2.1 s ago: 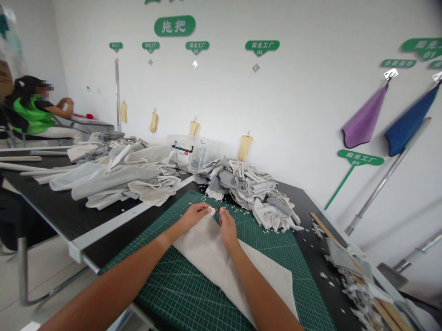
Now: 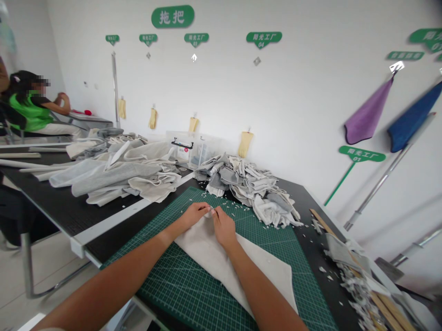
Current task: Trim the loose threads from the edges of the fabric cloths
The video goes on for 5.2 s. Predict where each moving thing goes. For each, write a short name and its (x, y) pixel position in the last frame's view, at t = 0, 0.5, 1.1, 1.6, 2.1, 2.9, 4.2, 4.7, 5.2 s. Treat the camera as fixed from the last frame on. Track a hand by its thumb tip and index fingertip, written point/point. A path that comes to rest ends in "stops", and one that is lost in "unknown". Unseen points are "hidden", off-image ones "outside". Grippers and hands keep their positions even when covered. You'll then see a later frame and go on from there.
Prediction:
blue-handled thread snips: (215, 212) (221, 210) (249, 195) (279, 178) (377, 174) (266, 209) (228, 213) (227, 213) (223, 210)
off-white fabric cloth: (228, 262) (228, 261) (230, 260) (252, 241) (245, 205) (226, 265) (220, 279) stops
left hand: (210, 209)/(211, 213) (211, 207)/(213, 210) (214, 209)/(212, 213) (212, 203)/(215, 206) (200, 164)/(207, 162) (211, 210)/(211, 210) (217, 212)/(217, 214) (216, 210)/(216, 210) (216, 208)/(217, 209)

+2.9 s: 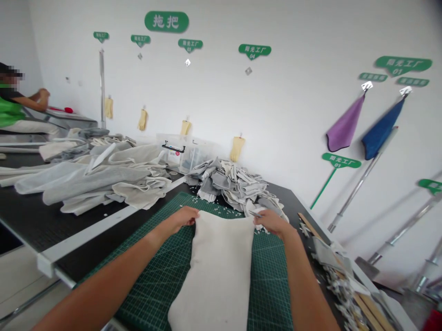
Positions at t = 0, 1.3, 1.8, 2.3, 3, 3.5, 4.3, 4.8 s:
blue-handled thread snips: (257, 215) (220, 220) (219, 221) (215, 218) stops
off-white fabric cloth: (218, 276) (211, 293) stops
right hand: (253, 220)/(257, 221) (213, 220)/(214, 222) (213, 220)/(213, 222) (214, 218)/(212, 222) stops

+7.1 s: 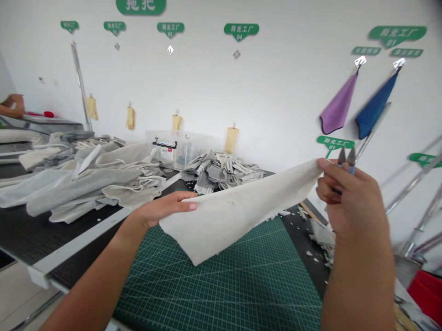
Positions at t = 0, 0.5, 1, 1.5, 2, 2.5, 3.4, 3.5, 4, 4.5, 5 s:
blue-handled thread snips: (347, 162) (402, 217) (283, 213) (206, 217) (209, 219) (208, 217) (204, 218) stops
off-white fabric cloth: (231, 211) (257, 272) (232, 275) (229, 270) (230, 270) (233, 274) stops
left hand: (197, 207)/(199, 208) (176, 218)/(180, 217) (186, 233)/(185, 233) (195, 220)/(197, 215) (199, 221)/(200, 219) (200, 215)/(202, 217) stops
right hand: (321, 161)/(331, 170) (366, 223)/(394, 219) (278, 218)/(288, 220) (201, 219)/(199, 219) (202, 222)/(204, 224) (204, 218)/(205, 219) (204, 218)/(206, 223) stops

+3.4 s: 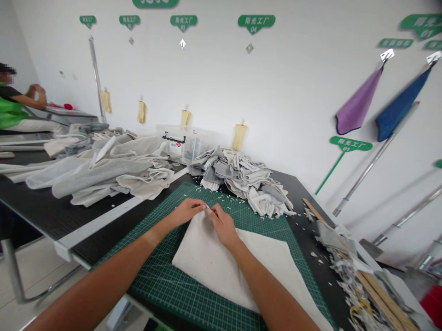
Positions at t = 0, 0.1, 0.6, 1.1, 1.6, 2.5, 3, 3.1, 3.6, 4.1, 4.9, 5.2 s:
blue-handled thread snips: (211, 211) (210, 211) (211, 211) (211, 210) (210, 212) (211, 212) (213, 211) (215, 209) (216, 210) (230, 211) (323, 188) (370, 178)
off-white fabric cloth: (235, 266) (235, 266) (235, 266) (235, 266) (235, 267) (235, 266) (235, 266) (235, 266) (235, 266) (228, 250) (223, 184) (253, 187)
left hand: (206, 207)/(209, 210) (206, 207)/(209, 210) (207, 209)/(209, 213) (206, 208)/(208, 212) (207, 209)/(209, 213) (207, 210)/(208, 214) (208, 208)/(210, 213) (208, 207)/(210, 211) (207, 206)/(210, 209) (197, 187)/(201, 187) (173, 133)/(175, 132) (174, 125)/(176, 123)
right hand: (211, 210)/(212, 216) (211, 210)/(212, 216) (210, 211)/(211, 215) (210, 211)/(211, 215) (210, 212)/(211, 216) (210, 212)/(211, 217) (216, 207)/(212, 215) (213, 208)/(212, 212) (210, 212)/(214, 216) (223, 219)/(229, 221) (303, 189)/(312, 198) (339, 176)/(344, 180)

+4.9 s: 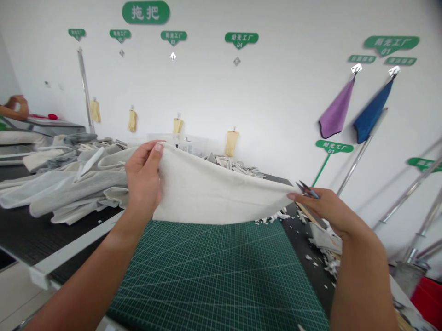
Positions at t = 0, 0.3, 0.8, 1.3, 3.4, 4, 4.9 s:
blue-handled thread snips: (308, 191) (347, 180) (295, 183) (269, 189) (256, 211) (274, 173) (235, 205)
off-white fabric cloth: (214, 193) (245, 194) (255, 232) (190, 196) (154, 188) stops
white hemmed fabric cloth: (256, 209) (256, 209) (256, 209) (256, 209) (260, 204) (247, 215) (226, 226)
left hand: (161, 145)/(164, 144) (162, 137)/(164, 135) (236, 206)/(240, 210) (181, 170)/(184, 167) (197, 198)/(195, 194) (228, 215)/(227, 195) (228, 191)/(234, 200)
right hand: (291, 194)/(300, 201) (320, 180)/(326, 184) (274, 187)/(281, 193) (255, 190)/(253, 198) (255, 212)/(256, 212) (262, 178)/(265, 184) (227, 206)/(229, 213)

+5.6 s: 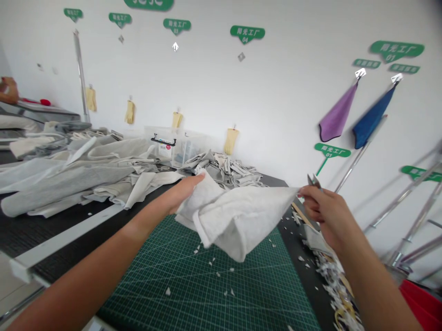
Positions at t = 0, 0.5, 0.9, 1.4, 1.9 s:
blue-handled thread snips: (314, 184) (348, 157) (278, 153) (277, 147) (307, 153)
white hemmed fabric cloth: (235, 216) (258, 213) (281, 224) (269, 218) (266, 204)
right hand: (300, 188)/(304, 196) (325, 166)/(344, 176) (269, 161)/(271, 167) (268, 158)/(268, 162) (298, 160)/(296, 162)

